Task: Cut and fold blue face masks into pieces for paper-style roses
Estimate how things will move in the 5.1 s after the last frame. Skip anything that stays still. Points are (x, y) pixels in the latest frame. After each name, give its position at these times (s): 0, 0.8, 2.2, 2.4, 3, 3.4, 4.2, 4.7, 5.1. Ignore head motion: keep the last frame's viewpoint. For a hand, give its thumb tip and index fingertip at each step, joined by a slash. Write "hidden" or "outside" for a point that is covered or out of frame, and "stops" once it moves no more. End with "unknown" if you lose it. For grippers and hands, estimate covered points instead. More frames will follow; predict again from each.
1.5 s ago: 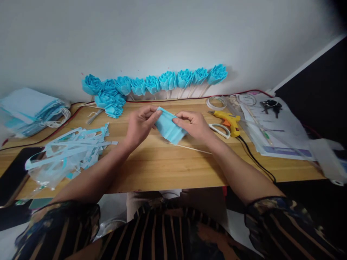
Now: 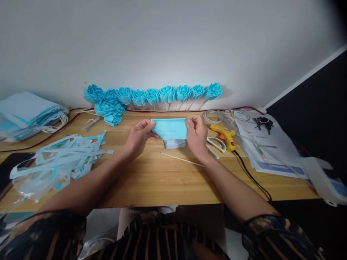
blue face mask fabric piece: (170, 129) (169, 147) (167, 144) (169, 142) (172, 126) (173, 127) (174, 128) (169, 133) (167, 138)
left hand: (158, 122)/(154, 127) (171, 134)/(165, 138) (171, 140)/(166, 142) (172, 140)/(168, 142) (161, 126)/(160, 129) (162, 127)/(162, 127) (163, 126)/(157, 130) unknown
right hand: (188, 118)/(187, 121) (169, 135)/(169, 137) (173, 130)/(174, 133) (177, 126)/(179, 130) (186, 119)/(185, 120) (190, 118)/(189, 124) (190, 117)/(189, 123) (183, 122)/(181, 125) (179, 126)/(175, 127)

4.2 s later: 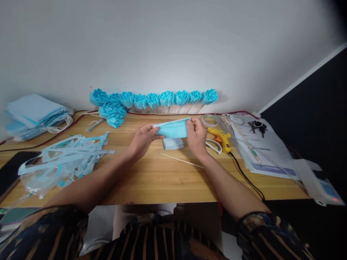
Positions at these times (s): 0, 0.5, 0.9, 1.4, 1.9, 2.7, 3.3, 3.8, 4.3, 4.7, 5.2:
blue face mask fabric piece: (173, 129) (169, 134) (166, 139) (170, 138) (170, 136) (171, 136) (173, 133) (174, 135) (174, 136) (169, 143) (176, 134)
right hand: (188, 120)/(188, 125) (182, 125)/(180, 127) (177, 128)/(174, 129) (181, 126)/(179, 129) (182, 124)/(182, 128) (183, 123)/(182, 127) (186, 121)/(185, 126) (186, 120)/(184, 126) (185, 121)/(183, 126) (179, 127)/(176, 131) (178, 126)/(179, 116)

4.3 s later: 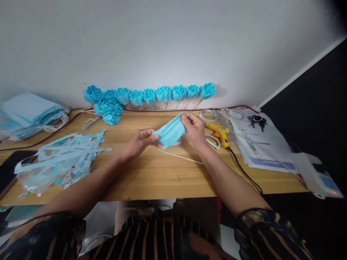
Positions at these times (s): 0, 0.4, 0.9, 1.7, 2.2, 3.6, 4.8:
blue face mask fabric piece: (170, 131) (165, 139) (172, 130) (165, 116) (170, 128) (162, 122) (172, 128)
left hand: (161, 137)/(158, 142) (154, 127)/(162, 123) (177, 122)/(174, 122) (163, 100)/(159, 109) (171, 117)/(163, 124) (169, 115)/(162, 113) (175, 129)/(174, 122)
right hand: (181, 116)/(180, 122) (175, 122)/(172, 127) (173, 121)/(175, 111) (159, 133)/(165, 139) (177, 117)/(175, 121) (170, 125)/(169, 119) (176, 120)/(176, 124)

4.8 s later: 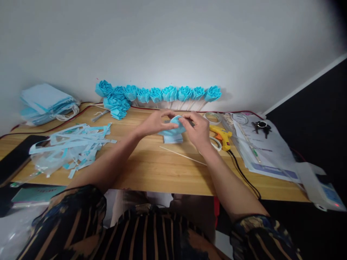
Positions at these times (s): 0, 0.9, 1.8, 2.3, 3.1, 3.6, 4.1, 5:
blue face mask fabric piece: (175, 125) (166, 117) (168, 126) (179, 121) (184, 120) (177, 125) (171, 121) (154, 112)
left hand: (178, 126)/(178, 120) (167, 105)/(166, 107) (176, 115)/(172, 119) (177, 118)/(172, 123) (174, 121)/(170, 122) (177, 122)/(178, 116) (176, 116)/(174, 116) (152, 101)/(153, 102)
right hand: (180, 118)/(180, 121) (167, 128)/(172, 134) (180, 117)/(177, 112) (193, 110)/(192, 114) (197, 109)/(194, 111) (187, 113)/(185, 116) (172, 120)/(178, 104) (165, 133)/(160, 123)

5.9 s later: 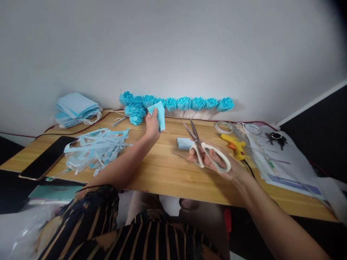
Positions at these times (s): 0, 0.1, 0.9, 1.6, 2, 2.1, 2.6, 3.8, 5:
blue face mask fabric piece: (159, 115) (157, 115) (157, 117) (161, 120) (161, 121) (161, 120) (160, 120) (161, 120) (165, 122)
white-handled scissors: (204, 149) (199, 149) (174, 144) (178, 144) (177, 144) (177, 144) (177, 144) (177, 144) (179, 142)
left hand: (156, 106)/(157, 107) (155, 106)/(156, 107) (152, 111)/(154, 110) (156, 113)/(159, 113) (156, 113)/(159, 113) (156, 113)/(159, 112) (155, 112)/(158, 112) (156, 112)/(159, 114) (161, 113)/(164, 118)
right hand: (209, 149)/(193, 145) (207, 145)/(187, 145) (174, 138)/(165, 142) (182, 135)/(168, 140) (181, 135)/(168, 141) (180, 136)/(168, 141) (180, 137)/(167, 141) (180, 136)/(168, 138) (183, 135)/(173, 137)

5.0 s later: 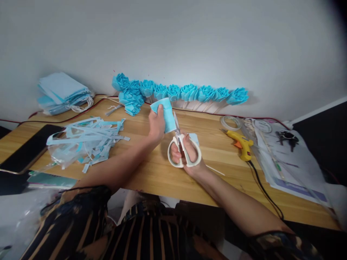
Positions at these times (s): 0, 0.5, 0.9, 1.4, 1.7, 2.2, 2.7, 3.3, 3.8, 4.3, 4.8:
blue face mask fabric piece: (165, 114) (169, 112) (167, 110) (168, 110) (167, 107) (169, 111) (171, 113) (173, 110) (171, 110) (168, 112) (173, 112)
white-handled scissors: (181, 142) (185, 140) (186, 139) (189, 138) (187, 137) (186, 137) (188, 137) (188, 134) (186, 134) (183, 138) (188, 135)
left hand: (161, 103)/(164, 110) (166, 101)/(171, 108) (172, 105)/(170, 105) (173, 105)/(171, 103) (170, 101)/(169, 102) (173, 103)/(170, 104) (171, 102)/(171, 106) (172, 101)/(174, 102) (175, 103)/(175, 104) (165, 102)/(167, 106) (170, 103)/(172, 105)
right hand: (186, 133)/(174, 133) (186, 134)/(180, 137) (191, 130)/(178, 137) (193, 127)/(183, 141) (190, 129)/(181, 134) (188, 131)/(178, 123) (191, 130)/(178, 124) (190, 129)/(180, 119) (186, 130)/(182, 117) (184, 134)/(176, 120) (191, 129)/(178, 126)

